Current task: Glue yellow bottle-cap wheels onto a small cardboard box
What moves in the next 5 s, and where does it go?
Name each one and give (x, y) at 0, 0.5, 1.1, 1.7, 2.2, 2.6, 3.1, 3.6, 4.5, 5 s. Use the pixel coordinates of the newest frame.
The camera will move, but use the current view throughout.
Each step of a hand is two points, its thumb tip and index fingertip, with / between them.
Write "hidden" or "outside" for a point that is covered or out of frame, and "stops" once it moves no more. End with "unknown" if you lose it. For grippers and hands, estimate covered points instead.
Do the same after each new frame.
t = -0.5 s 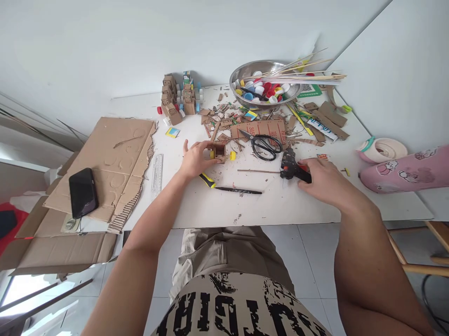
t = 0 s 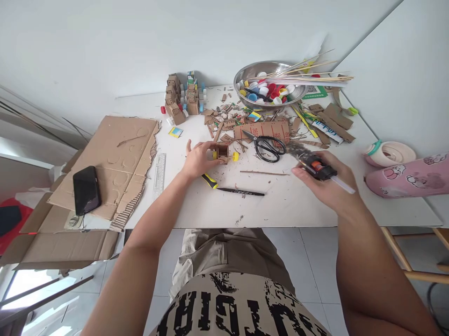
black hot glue gun: (314, 165) (249, 149) (247, 148) (248, 155) (249, 159) (252, 161) (260, 160) (261, 158) (258, 148) (280, 158)
right hand: (285, 168)/(298, 165) (224, 155)/(240, 162) (223, 156)/(240, 163) (224, 157)/(244, 169) (228, 164)/(244, 174) (231, 167)/(247, 177) (236, 163)/(255, 177) (240, 164)/(253, 174) (232, 153)/(250, 162) (254, 161)/(271, 175)

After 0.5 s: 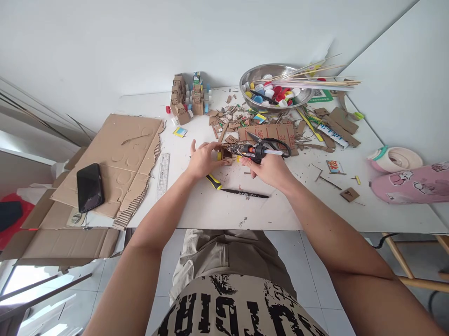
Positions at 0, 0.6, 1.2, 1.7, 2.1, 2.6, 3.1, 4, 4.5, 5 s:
black hot glue gun: (255, 151) (253, 150) (254, 156) (255, 161) (258, 163) (266, 163) (267, 160) (264, 150) (286, 160) (310, 179)
right hand: (229, 156)/(244, 164) (228, 157)/(244, 165) (229, 158)/(248, 171) (232, 165)/(248, 176) (235, 168)/(251, 179) (241, 164)/(260, 179) (244, 165)/(257, 176) (237, 154)/(255, 163) (260, 163)/(275, 178) (299, 179)/(300, 167)

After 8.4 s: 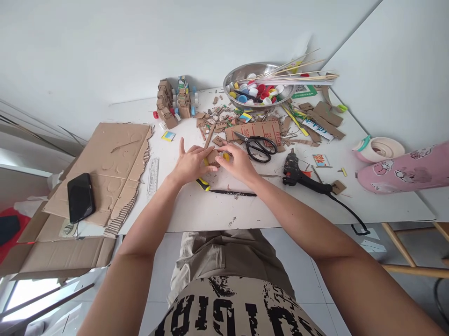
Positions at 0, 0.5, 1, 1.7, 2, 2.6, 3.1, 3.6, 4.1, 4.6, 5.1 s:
small cardboard box with yellow bottle-cap wheels: (214, 158) (215, 158) (214, 151) (216, 152) (213, 149) (217, 146) (218, 149) (224, 151) (221, 150) (201, 136) (197, 140)
left hand: (212, 163)/(214, 149) (214, 162)/(213, 151) (220, 163)/(210, 143) (221, 165)/(218, 147) (216, 159)/(212, 142) (220, 160)/(205, 135) (219, 159)/(206, 143) (223, 167)/(209, 142) (220, 157)/(207, 143) (193, 136)/(191, 141) (196, 140)/(194, 135)
right hand: (211, 157)/(210, 153) (212, 161)/(213, 152) (211, 161)/(215, 144) (216, 157)/(223, 141) (213, 161)/(226, 137) (219, 154)/(226, 141) (213, 161)/(221, 139) (223, 159)/(218, 144) (219, 158)/(217, 145) (227, 141)/(228, 156) (248, 124)/(247, 139)

